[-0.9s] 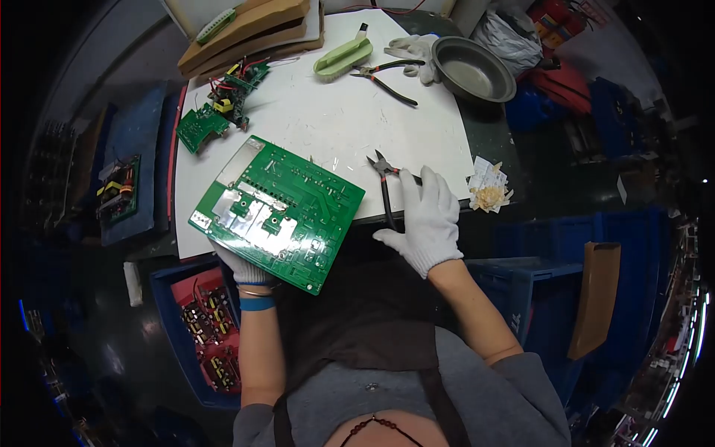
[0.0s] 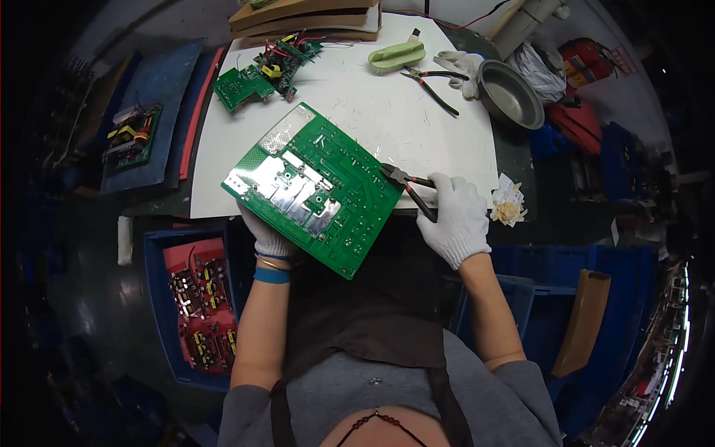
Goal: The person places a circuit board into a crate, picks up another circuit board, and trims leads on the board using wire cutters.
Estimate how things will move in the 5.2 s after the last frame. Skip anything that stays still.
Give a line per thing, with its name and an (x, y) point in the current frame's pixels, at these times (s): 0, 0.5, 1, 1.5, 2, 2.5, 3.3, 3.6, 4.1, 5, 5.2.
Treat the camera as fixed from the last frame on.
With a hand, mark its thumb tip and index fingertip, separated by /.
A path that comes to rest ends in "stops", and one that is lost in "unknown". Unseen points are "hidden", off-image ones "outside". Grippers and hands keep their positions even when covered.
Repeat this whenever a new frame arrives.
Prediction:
black-handled wire cutters: (411, 187) (406, 178) (388, 167) (398, 174) (402, 173) (388, 175) (402, 162) (382, 170) (375, 164) (371, 143) (379, 139)
right hand: (425, 213)/(432, 181) (416, 204)/(421, 186) (407, 191)/(411, 166) (416, 198)/(421, 169) (417, 198)/(420, 181) (411, 198)/(411, 181) (410, 189)/(416, 169) (402, 193)/(403, 172) (401, 183)/(399, 155) (385, 163)/(391, 147) (392, 161)/(398, 141)

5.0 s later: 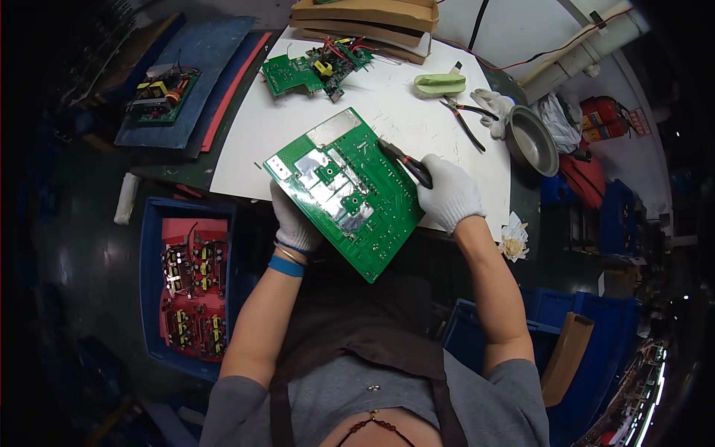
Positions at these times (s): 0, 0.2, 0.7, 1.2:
black-handled wire cutters: (408, 162) (417, 159) (417, 151) (416, 150)
right hand: (417, 183)/(425, 170) (424, 182)/(433, 165) (419, 171)/(431, 157) (420, 173)/(429, 155)

